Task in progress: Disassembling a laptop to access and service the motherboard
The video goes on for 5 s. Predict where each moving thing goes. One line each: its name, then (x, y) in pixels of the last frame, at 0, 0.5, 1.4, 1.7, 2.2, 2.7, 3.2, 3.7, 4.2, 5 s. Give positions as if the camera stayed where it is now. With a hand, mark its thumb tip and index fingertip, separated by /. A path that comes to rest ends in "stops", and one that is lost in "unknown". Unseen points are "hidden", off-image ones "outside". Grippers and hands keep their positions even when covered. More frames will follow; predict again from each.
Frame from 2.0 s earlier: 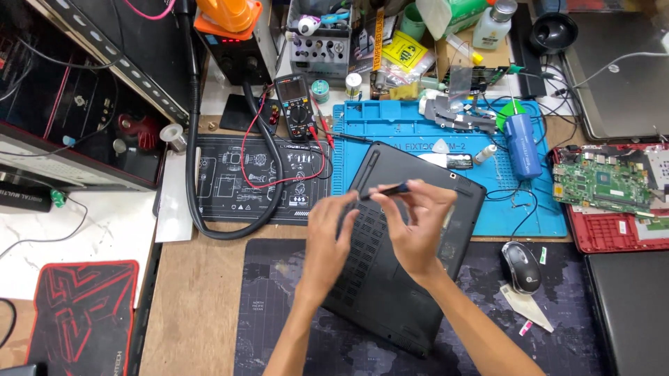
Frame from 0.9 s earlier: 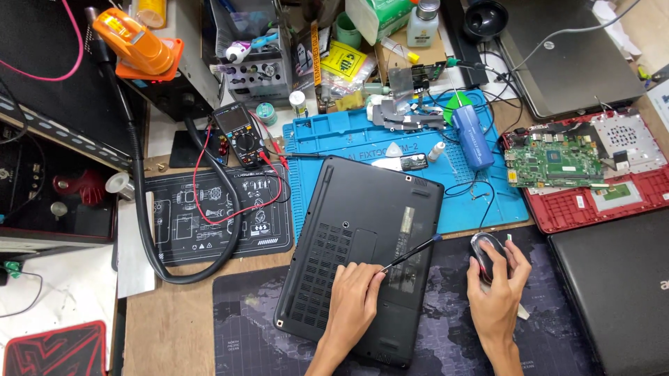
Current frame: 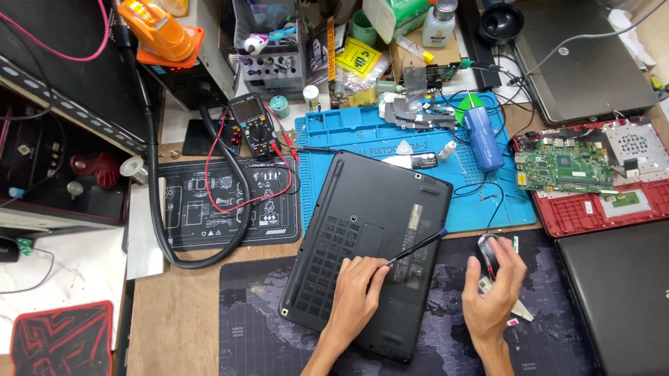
black laptop (underside up): (368, 253) (368, 253) (364, 253) (364, 254) (327, 260) (353, 254) (354, 248) stops
black screwdriver with blue cap: (416, 248) (399, 241) (414, 202) (416, 194) (418, 229) (447, 252) (453, 251) (427, 233) (381, 163) (253, 110)
left hand: (385, 268)/(388, 272) (374, 268)/(379, 276) (339, 351)/(302, 330) (306, 330)/(298, 321) (254, 296)/(232, 276) (271, 271)/(253, 250) (284, 276)/(266, 246) (252, 215)/(262, 203) (256, 198)/(267, 187) (254, 200)/(261, 188)
right hand: (475, 260)/(492, 241) (405, 235)/(395, 233) (409, 177)/(411, 189) (411, 166)/(420, 185) (415, 196)/(424, 218) (444, 218)/(453, 243) (453, 218)/(446, 240) (439, 212)/(440, 196) (382, 166)/(412, 159) (247, 116)/(244, 121)

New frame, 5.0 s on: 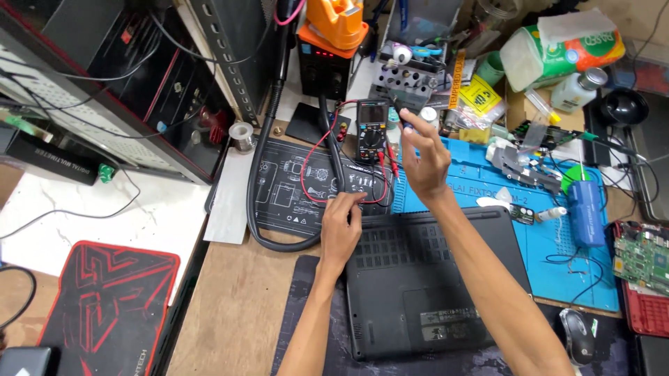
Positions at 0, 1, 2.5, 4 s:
black laptop (underside up): (434, 282) (434, 282) (432, 280) (411, 282)
black screwdriver with blue cap: (406, 121) (389, 82) stops
left hand: (356, 203)/(369, 195) (354, 201)/(369, 195) (405, 233)/(415, 217) (421, 223)/(389, 226)
right hand: (397, 125)/(402, 131) (388, 93)/(382, 89) (438, 335)/(456, 298) (433, 371)/(443, 374)

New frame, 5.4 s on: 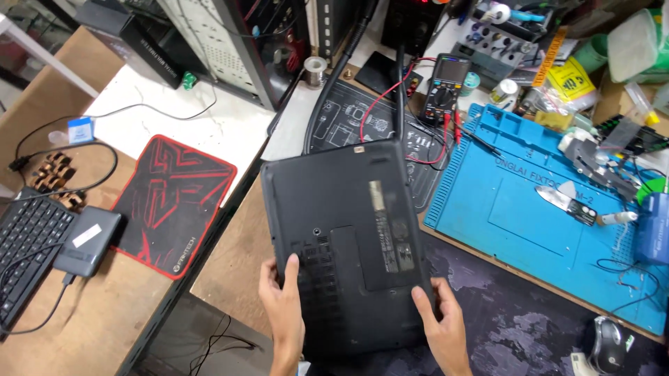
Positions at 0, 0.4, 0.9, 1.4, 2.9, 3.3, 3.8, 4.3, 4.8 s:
black laptop (underside up): (345, 251) (277, 246) (220, 198) (190, 172) (168, 152) (179, 156) (212, 150) stops
metal pry blade with black handle: (568, 205) (568, 205) (568, 205) (568, 205) (575, 206) (559, 204) (553, 206) (505, 233) (515, 231)
small white glue bottle: (619, 218) (619, 218) (619, 218) (619, 218) (619, 218) (619, 218) (619, 218) (619, 218) (531, 200)
left hand: (291, 256)/(292, 262) (229, 277)/(226, 285) (180, 233)/(178, 238) (153, 210)/(153, 212) (185, 208)/(167, 193) (215, 212)/(193, 193) (422, 193)/(444, 183) (521, 209)/(535, 202) (527, 207)/(543, 199)
right hand: (417, 287)/(416, 297) (346, 242)/(345, 247) (286, 179)/(288, 169) (254, 208)/(265, 170) (546, 202)/(557, 189) (558, 214)/(567, 201) (548, 216)/(567, 211) (624, 226)/outside (530, 200)/(544, 190)

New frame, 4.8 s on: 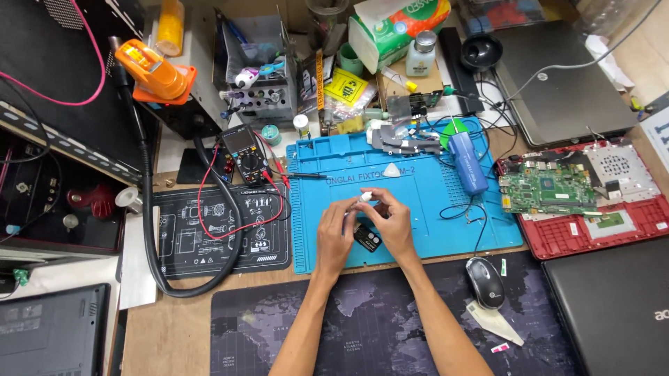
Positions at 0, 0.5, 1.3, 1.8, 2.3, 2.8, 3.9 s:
small white glue bottle: (363, 200) (354, 205) (338, 201) (347, 203) stops
clear plastic sheet: (398, 108) (398, 108) (398, 108) (398, 108) (398, 108) (398, 108) (395, 136)
left hand: (355, 212)/(360, 200) (357, 212)/(355, 195) (341, 205)/(335, 191) (348, 208)/(347, 196) stops
right hand: (353, 205)/(359, 190) (357, 207)/(359, 191) (374, 195)/(372, 185) (374, 195)/(371, 189) (373, 197)/(376, 183) (372, 199)/(376, 184) (416, 130)/(397, 144)

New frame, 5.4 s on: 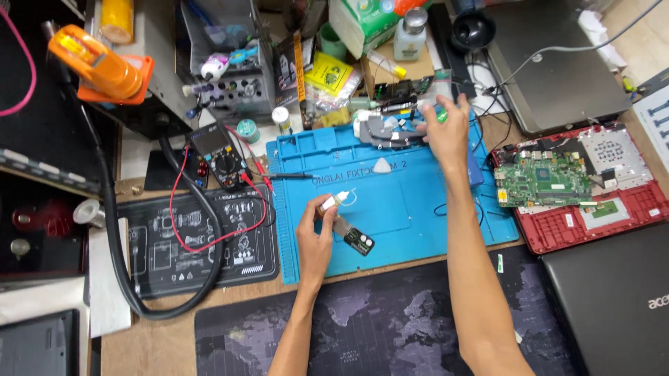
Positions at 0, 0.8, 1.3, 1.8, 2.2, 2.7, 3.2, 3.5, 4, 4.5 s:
small white glue bottle: (332, 202) (329, 199) (314, 196) (296, 114) (296, 121) stops
clear plastic sheet: (441, 89) (440, 49) (436, 60) (436, 60) (436, 60) hidden hidden hidden hidden hidden
red laptop chassis: (583, 192) (583, 192) (583, 192) (583, 192) (583, 192) (583, 192) (583, 192) (583, 192) (567, 189) (568, 195)
left hand: (330, 207)/(333, 195) (328, 206)/(328, 194) (317, 206)/(311, 192) (315, 207)/(305, 193) (316, 209)/(309, 193) (327, 212)/(332, 201) (414, 218)/(423, 215) (502, 208)/(491, 197) (530, 203)/(491, 185) (554, 207)/(497, 190)
right hand: (425, 105)/(437, 98) (416, 70)/(419, 57) (313, 196)/(314, 187) (296, 119)/(293, 108) (297, 126)/(292, 105) (471, 200)/(477, 207) (574, 206)/(583, 192) (615, 185)/(647, 184) (637, 165)/(643, 175) (656, 154)/(662, 197)

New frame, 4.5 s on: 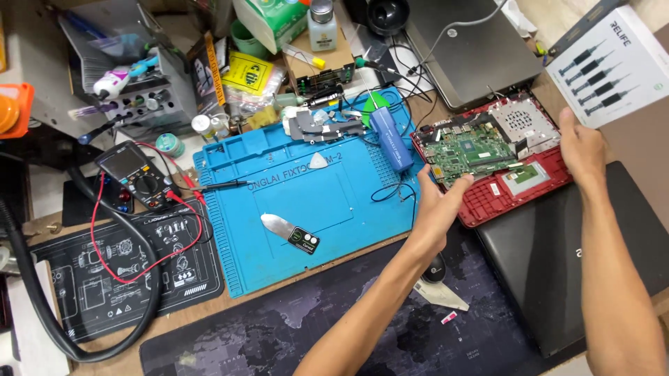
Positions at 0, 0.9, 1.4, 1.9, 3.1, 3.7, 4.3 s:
red laptop chassis: (494, 159) (358, 246) (284, 269) (285, 266) (273, 275) stops
green motherboard: (467, 149) (314, 238) (241, 265) (243, 260) (290, 231) (285, 224) (290, 228)
left hand: (469, 174)/(425, 164) (273, 280)/(258, 253) (203, 305)/(188, 288) (206, 300)/(194, 284) (223, 293)/(243, 270) (237, 281)/(236, 263) (221, 270)/(241, 247)
right hand: (566, 109)/(576, 148) (439, 227)/(443, 211) (346, 245)/(360, 231) (339, 251)/(357, 232) (332, 242)/(337, 235) (311, 249)/(309, 229) (329, 260)/(312, 242)

